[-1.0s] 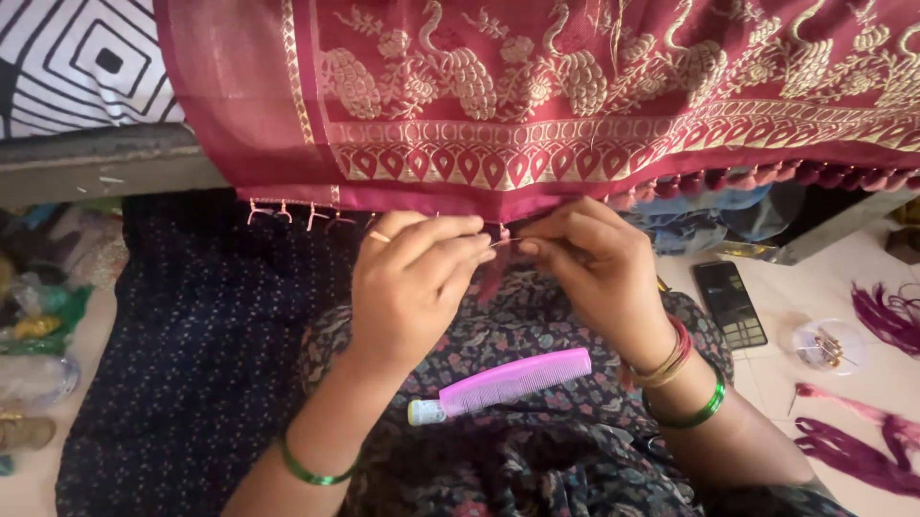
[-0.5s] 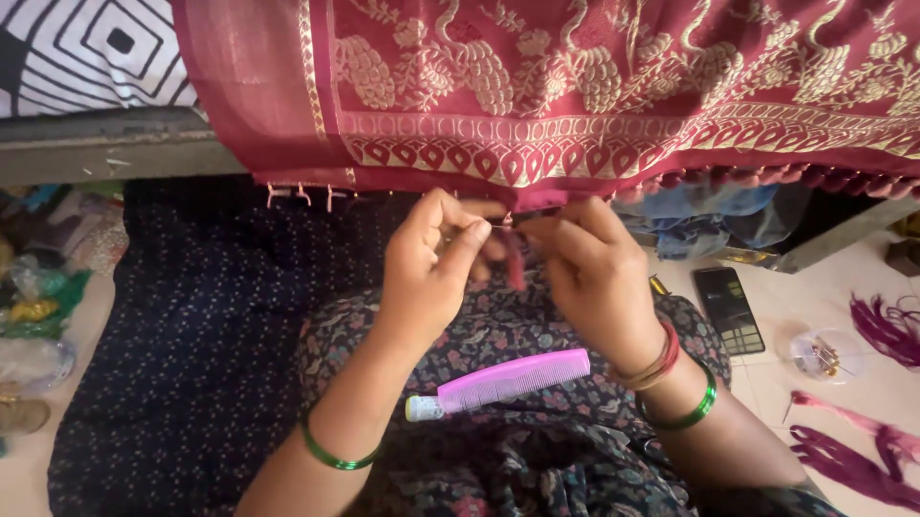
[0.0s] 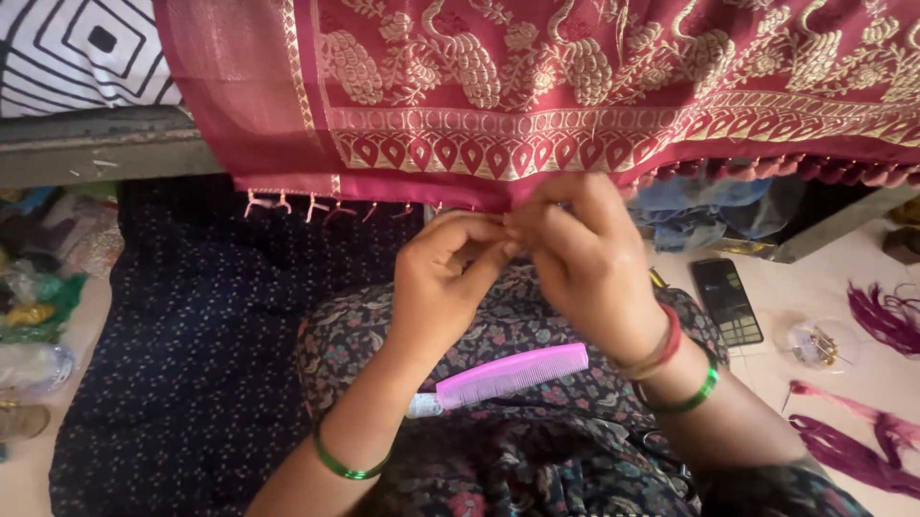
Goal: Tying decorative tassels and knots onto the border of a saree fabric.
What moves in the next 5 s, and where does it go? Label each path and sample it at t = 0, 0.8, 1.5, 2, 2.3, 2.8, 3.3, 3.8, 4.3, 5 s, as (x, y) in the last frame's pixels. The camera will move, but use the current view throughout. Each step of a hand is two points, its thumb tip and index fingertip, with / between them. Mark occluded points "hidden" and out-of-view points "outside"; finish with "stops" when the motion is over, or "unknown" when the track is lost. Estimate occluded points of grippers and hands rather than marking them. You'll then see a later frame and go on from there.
large black-handled scissors: hidden hidden hidden hidden (616, 441) (696, 484) (622, 331) (671, 311) (627, 253) (604, 399)
short pink tassel thread bundle: hidden hidden (502, 270) (516, 253) (533, 242) (533, 242) (513, 245) (497, 248) (506, 269) (473, 284)
left hand: (510, 248)/(511, 237) (497, 251)/(490, 246) (472, 227)/(466, 235) (502, 262)/(502, 258) (484, 249)/(486, 243) (509, 233)/(502, 226) (493, 243)/(486, 253) (515, 196)/(514, 208) (512, 222)/(529, 232) (479, 253)/(493, 255)
right hand: (535, 231)/(519, 214) (529, 246)/(518, 228) (534, 236)/(536, 235) (545, 316)/(532, 308) (645, 454)/(636, 440) outside/(702, 498) (682, 411)/(671, 399) (697, 383)/(710, 366) (654, 321)/(698, 275) (662, 434)/(644, 402)

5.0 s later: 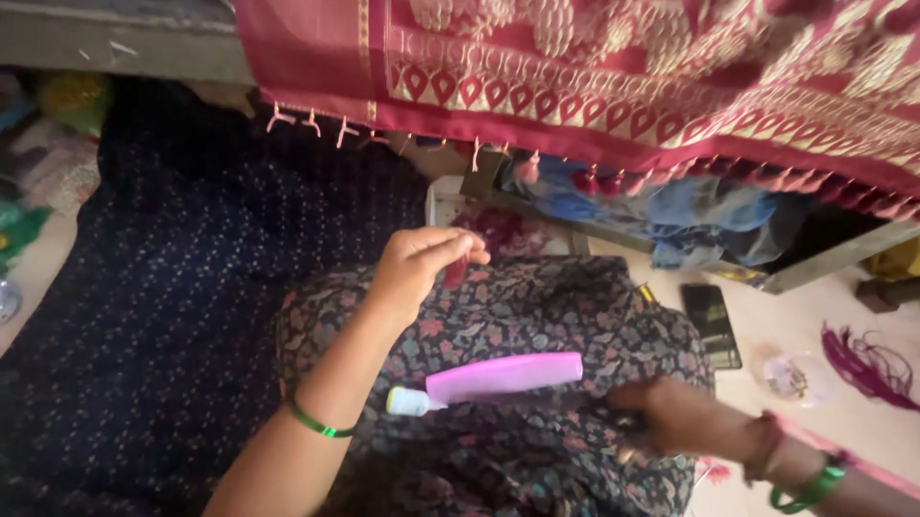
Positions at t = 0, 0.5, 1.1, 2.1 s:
large black-handled scissors: (572, 402) (556, 420) (556, 420) hidden
short pink tassel thread bundle: (457, 267) (493, 241) hidden (511, 246)
left hand: (466, 239)/(479, 244) (488, 219)/(507, 225) (475, 182)/(482, 174) (465, 185)/(469, 177)
right hand: (625, 443)/(610, 410) (531, 252)/(499, 243) (555, 237)/(557, 233) (517, 229)/(516, 217)

